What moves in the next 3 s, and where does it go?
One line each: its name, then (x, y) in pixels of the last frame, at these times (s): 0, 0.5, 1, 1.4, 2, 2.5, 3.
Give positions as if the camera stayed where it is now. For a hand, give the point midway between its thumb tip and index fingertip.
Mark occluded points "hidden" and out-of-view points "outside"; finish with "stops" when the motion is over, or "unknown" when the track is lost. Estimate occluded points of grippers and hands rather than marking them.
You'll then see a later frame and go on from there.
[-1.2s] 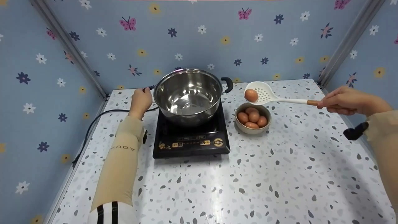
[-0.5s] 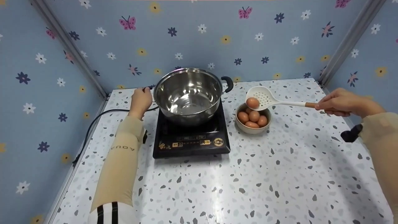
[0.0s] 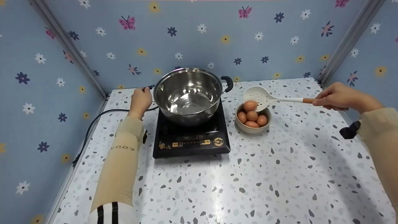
white slotted spoon with wooden handle: (277, 100) (277, 91) (278, 86) (277, 86) (276, 96) (276, 105) (274, 109)
right hand: (307, 102) (309, 97) (308, 95) (302, 100) (291, 113) (286, 123) (283, 125)

